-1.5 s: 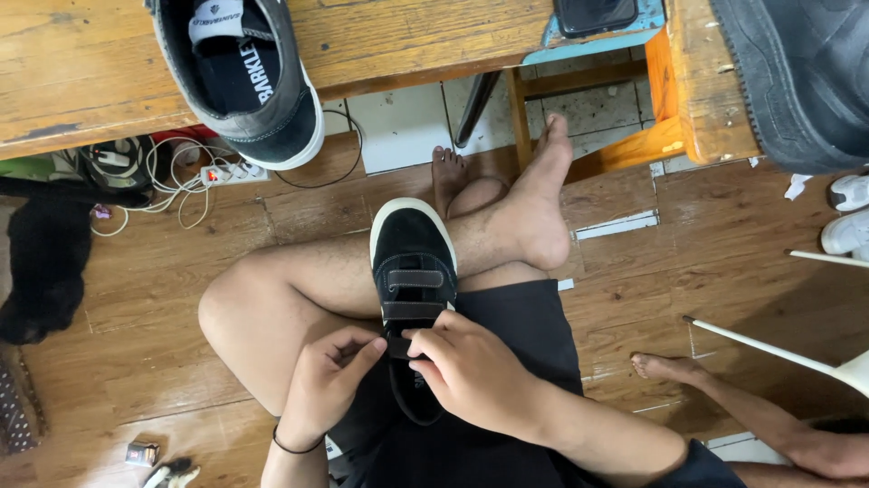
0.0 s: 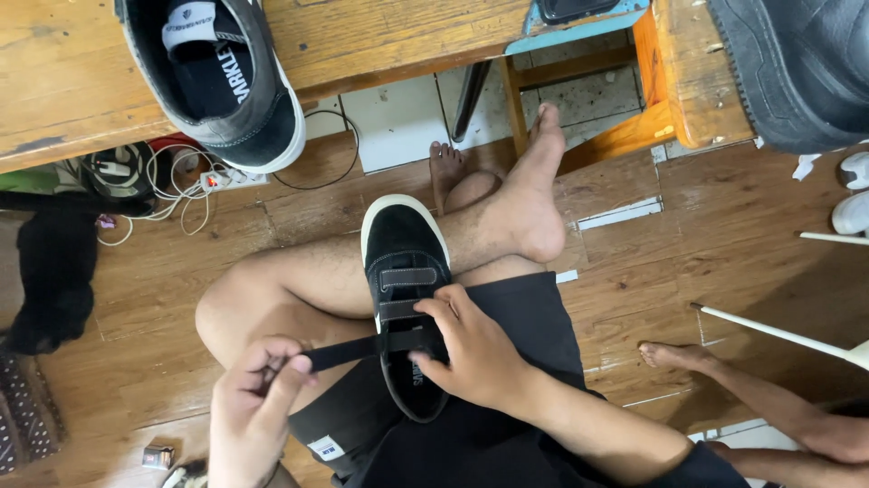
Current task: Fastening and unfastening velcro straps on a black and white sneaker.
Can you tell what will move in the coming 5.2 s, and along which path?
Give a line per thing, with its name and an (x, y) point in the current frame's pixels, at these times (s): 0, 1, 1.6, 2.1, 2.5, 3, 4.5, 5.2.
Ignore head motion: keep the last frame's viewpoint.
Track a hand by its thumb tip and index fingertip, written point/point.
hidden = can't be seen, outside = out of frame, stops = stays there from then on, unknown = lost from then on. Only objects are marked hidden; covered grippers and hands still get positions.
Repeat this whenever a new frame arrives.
left hand: (304, 361)/(309, 358) (390, 341)/(383, 331) (394, 344)/(383, 333) (396, 342)/(382, 329) (397, 341)/(382, 331) (389, 344)/(379, 342) (412, 357)/(399, 335) (390, 351)/(401, 342)
right hand: (417, 356)/(419, 307) (455, 326)/(451, 323) (451, 328)/(450, 328) (448, 331)/(455, 325) (432, 334)/(425, 328) (508, 259)/(507, 266) (438, 353)/(440, 324) (445, 342)/(439, 331)

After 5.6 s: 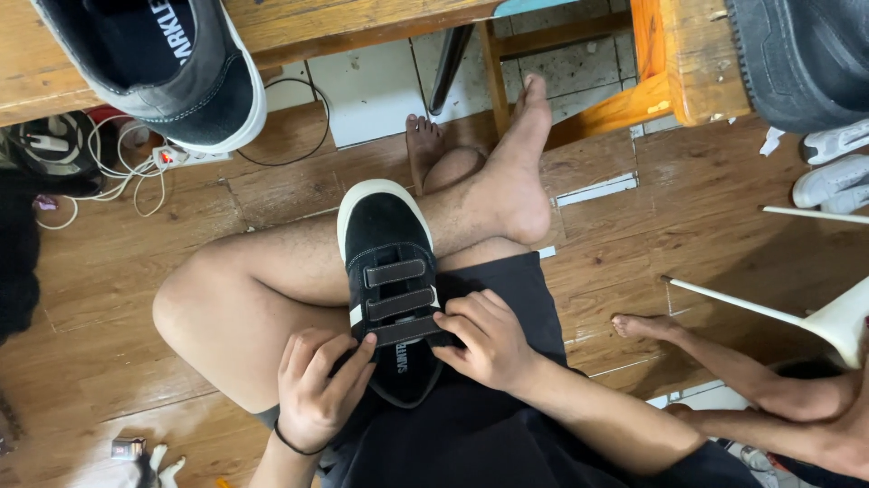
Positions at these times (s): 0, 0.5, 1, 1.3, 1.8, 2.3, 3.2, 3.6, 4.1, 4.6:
black and white velcro sneaker: (391, 290) (392, 286) (392, 288) (393, 289) (391, 291) (391, 293) (307, 322) (379, 288) (449, 256) (435, 224)
black and white velcro sneaker: (141, 27) (141, 27) (141, 27) (141, 27) (141, 27) (141, 27) (141, 27) (141, 27) (141, 27) outside
left hand: (369, 345)/(371, 340) (414, 336)/(413, 344) (394, 351)/(403, 356) (401, 349)/(402, 355) (394, 364)/(352, 304) (360, 363)/(351, 294) (293, 399)/(248, 325) unknown
right hand: (426, 341)/(441, 321) (433, 333)/(435, 310) (432, 334)/(436, 312) (425, 345)/(432, 305) (436, 345)/(433, 303) (367, 203)/(360, 176) (397, 170)/(375, 175) (389, 187)/(373, 166) (475, 354)/(465, 303) (484, 326)/(463, 276)

